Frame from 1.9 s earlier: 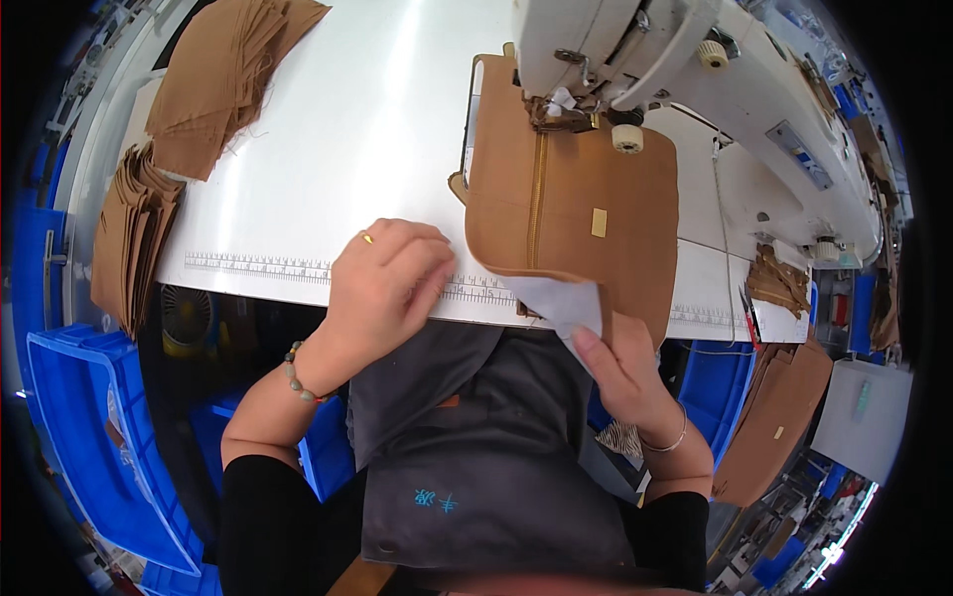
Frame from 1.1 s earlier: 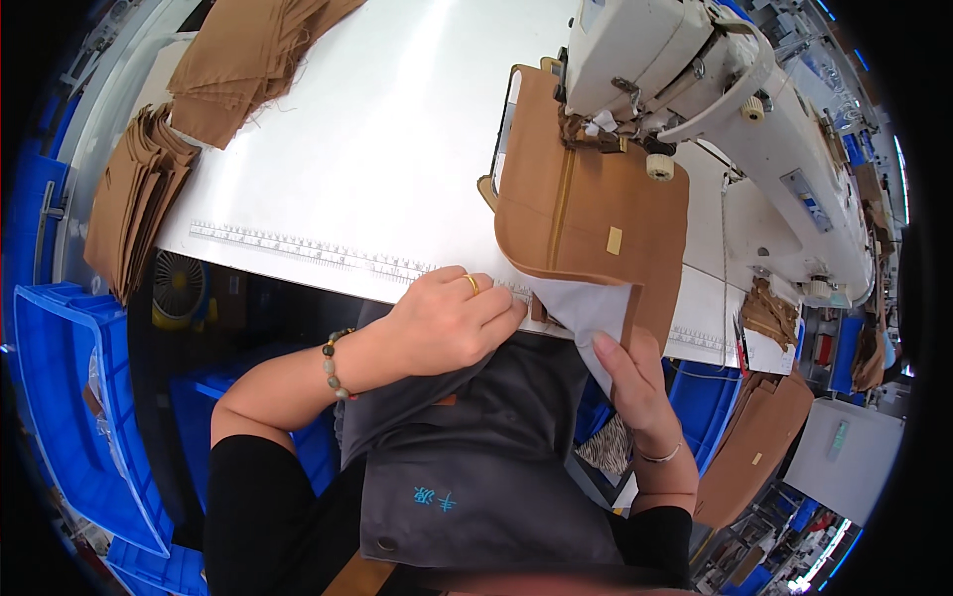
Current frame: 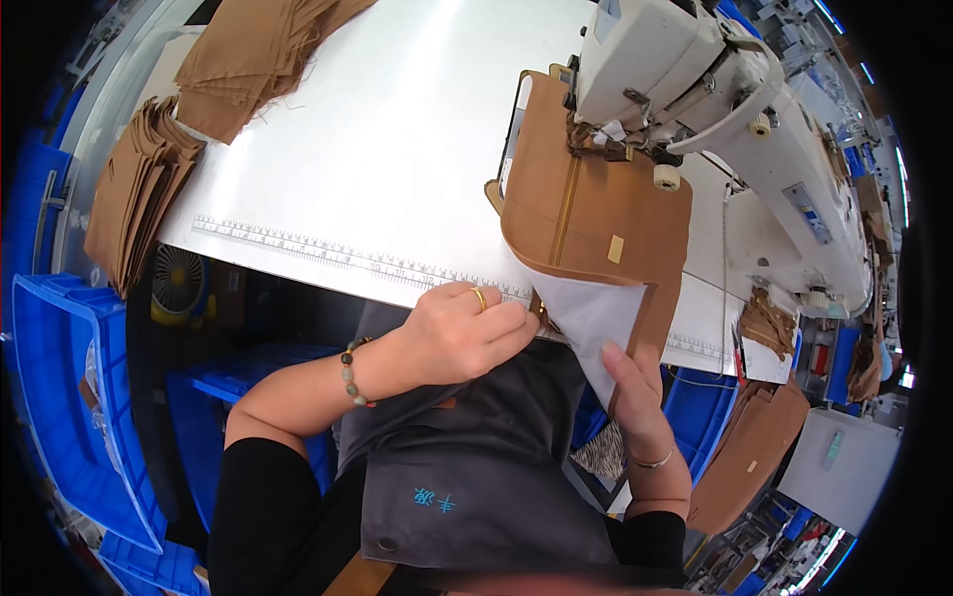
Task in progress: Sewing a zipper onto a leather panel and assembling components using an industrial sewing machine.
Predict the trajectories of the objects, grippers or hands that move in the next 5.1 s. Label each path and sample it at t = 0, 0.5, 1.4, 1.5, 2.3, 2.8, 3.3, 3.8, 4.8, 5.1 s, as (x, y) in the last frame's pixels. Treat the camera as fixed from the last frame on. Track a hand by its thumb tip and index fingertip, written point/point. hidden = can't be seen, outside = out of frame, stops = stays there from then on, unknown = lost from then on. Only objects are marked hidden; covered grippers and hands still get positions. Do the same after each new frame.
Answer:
large brown panel with gold zipper: (599, 231) (615, 240) (624, 236) (625, 236) (587, 257) (581, 260) (585, 256) (584, 255) (589, 207) (591, 203)
left hand: (509, 334)/(527, 323) (530, 328)/(536, 305) (533, 338)/(543, 308) (530, 337)/(541, 305) (501, 363)/(535, 331) (434, 286)/(455, 292) (517, 308)/(537, 232) (512, 320)/(547, 229) (542, 242)/(557, 162) (544, 236)/(557, 162)
right hand: (609, 345)/(583, 342) (676, 312)/(657, 278) (649, 280)/(644, 267) (651, 280)/(647, 266) (555, 339)/(535, 296) (539, 356)/(531, 311) (553, 311)/(578, 248) (542, 321)/(562, 240) (555, 250)/(571, 184) (557, 243)/(573, 182)

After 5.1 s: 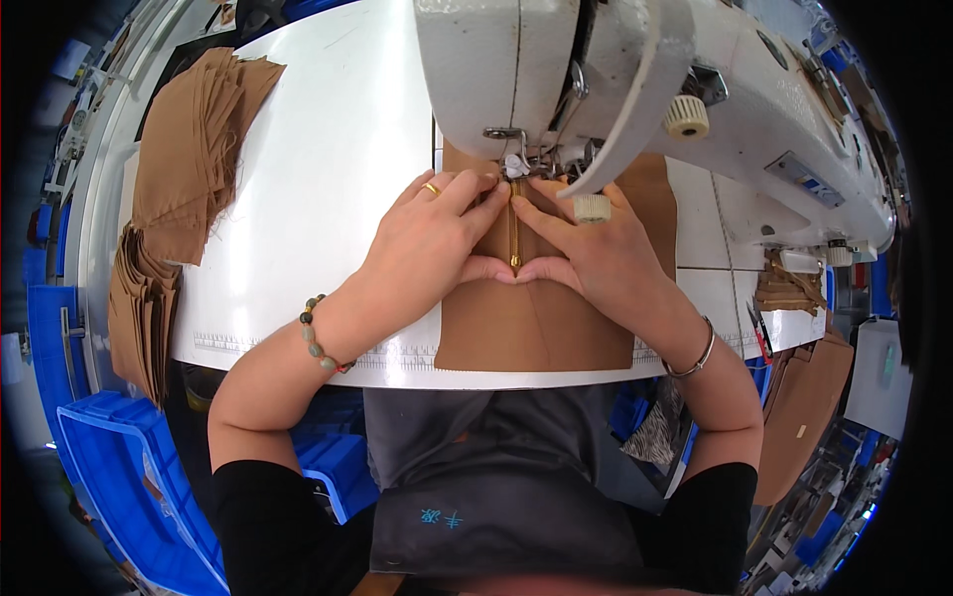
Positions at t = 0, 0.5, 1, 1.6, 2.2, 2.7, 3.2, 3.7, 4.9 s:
large brown panel with gold zipper: (548, 223) (549, 223) (547, 188) (548, 185) (536, 186) (512, 167) (525, 169) (525, 171) (543, 193)
left hand: (505, 276)/(499, 190) (496, 321)/(507, 251) (502, 278)/(504, 214) (506, 252)/(502, 195) (502, 239)/(497, 191) (462, 181)/(447, 178) (491, 223)/(487, 216) (498, 219)/(495, 213) (502, 278)/(497, 208)
right hand: (521, 278)/(522, 207) (525, 311)/(526, 254) (524, 270)/(524, 218) (528, 245)/(538, 210) (547, 242)/(547, 214) (555, 217)/(554, 200) (560, 208)/(564, 216) (558, 210)/(571, 226) (523, 257)/(516, 218)

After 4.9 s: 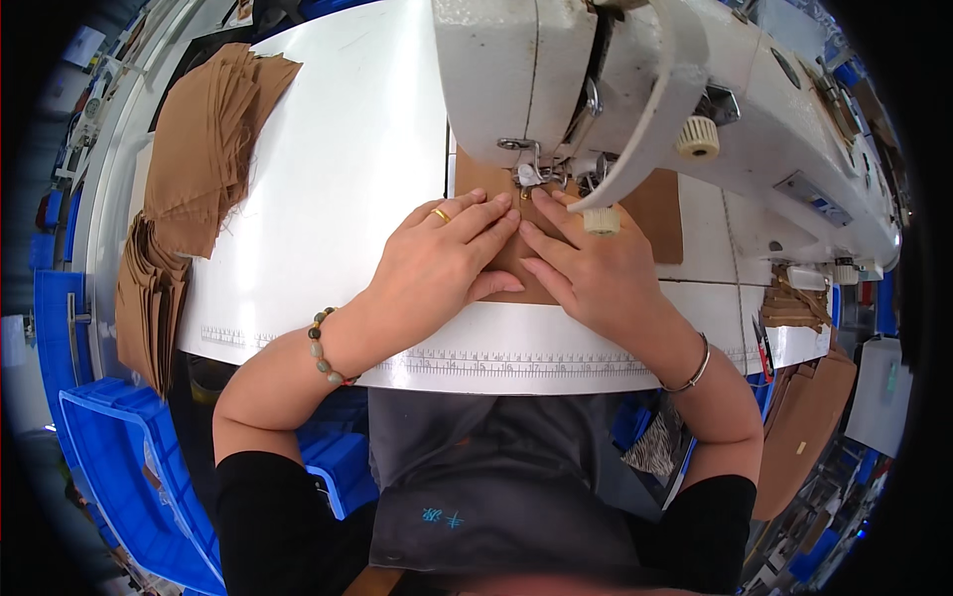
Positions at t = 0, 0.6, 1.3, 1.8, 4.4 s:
left hand: (511, 285)/(508, 215) (516, 264)/(514, 199) stops
right hand: (532, 265)/(526, 225) (532, 243)/(531, 206) (532, 239)/(532, 212) (549, 228)/(551, 199) (895, 251)/(886, 240)

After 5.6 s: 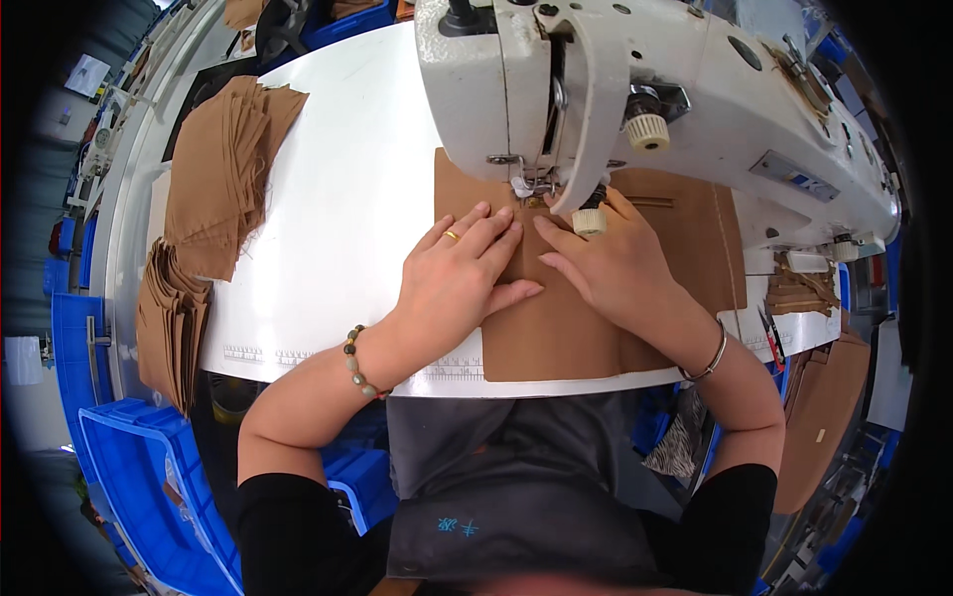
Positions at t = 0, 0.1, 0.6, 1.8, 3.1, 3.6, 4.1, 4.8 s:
large brown panel with gold zipper: (588, 265) (587, 265) (586, 261) (591, 251) (600, 229) (598, 233) (557, 369) (571, 363)
red-handled thread snips: (773, 337) (773, 337) (773, 337) (773, 337) (773, 337) (773, 337) (773, 337) (717, 307)
left hand: (529, 287)/(513, 224) (529, 284)/(515, 220) (529, 279)/(516, 213) (529, 278)/(513, 216) (508, 262)/(522, 215) (511, 312)/(534, 249) (464, 422)/(496, 393) (506, 478)/(508, 403)
right hand: (547, 261)/(550, 232) (547, 257)/(554, 231) (546, 245)/(551, 231) (609, 164)/(615, 150) (408, 276)/(443, 211) (428, 364)/(427, 313) (649, 319)/(660, 273) (718, 326)/(723, 310)

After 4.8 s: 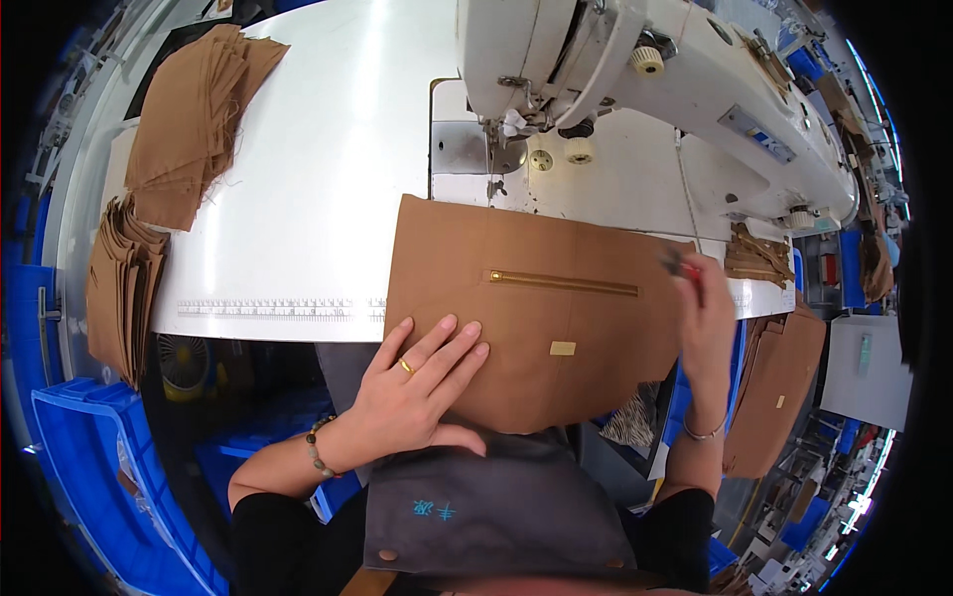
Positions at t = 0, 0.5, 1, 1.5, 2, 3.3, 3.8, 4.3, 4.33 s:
large brown panel with gold zipper: (539, 316) (539, 303) (536, 304) (523, 302) (812, 367) (787, 378) stops
red-handled thread snips: (679, 265) (528, 213) (664, 208) (735, 292) stops
brown zipper strip: hidden hidden hidden hidden hidden (766, 249) (708, 195) (577, 235) (568, 237)
left hand: (480, 434)/(480, 352) (479, 383)/(483, 346) (470, 376)/(476, 347) (442, 365)/(450, 343) (392, 328)/(387, 289) (423, 334)/(414, 296) (453, 190)/(438, 158) (428, 154)/(445, 129) (434, 158)/(452, 133)
right hand: (681, 282)/(685, 267) (529, 237)/(552, 221) (660, 225)/(672, 212) (555, 246)/(600, 225) (848, 379)/(846, 397) (771, 258)/(770, 243) (716, 227)/(720, 208) (597, 237)/(581, 208) (594, 239)/(576, 210)

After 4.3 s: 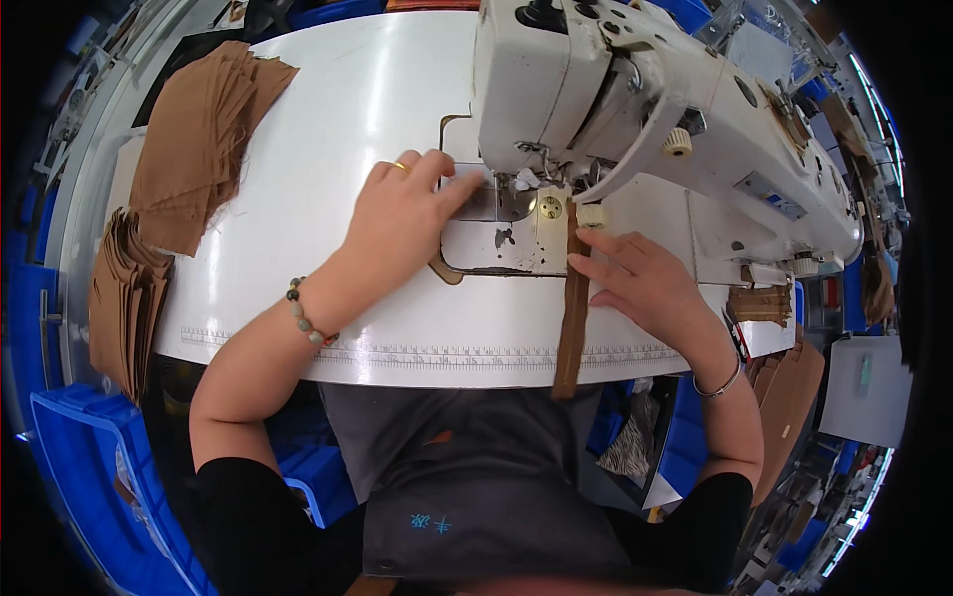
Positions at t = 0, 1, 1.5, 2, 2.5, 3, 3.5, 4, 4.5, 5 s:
brown zipper strip: (575, 298) (526, 341) (538, 350) (554, 353) (566, 319) (566, 319) (566, 319) (566, 319) (566, 319) hidden
small brown fabric rectangle: hidden (193, 132) (193, 112) (489, 319) (515, 316) (503, 311) (509, 313) (522, 309) (528, 292) (530, 281)
left hand: (442, 199)/(462, 174) (199, 135)/(194, 138) (166, 115)/(182, 96) (425, 316)/(419, 285) (480, 238)/(476, 180) (444, 269)/(454, 243) (477, 275)/(496, 230) (485, 274)/(499, 222) (484, 262)/(494, 209) (466, 417)/(491, 390)
right hand: (599, 286)/(583, 258) (554, 285)/(545, 270) (563, 286)/(548, 266) (551, 304)/(516, 284) (554, 265)/(519, 244) (517, 273)/(506, 241) (543, 255)/(520, 226) (535, 261)/(516, 231) (546, 235)/(514, 205) (527, 392)/(501, 361)

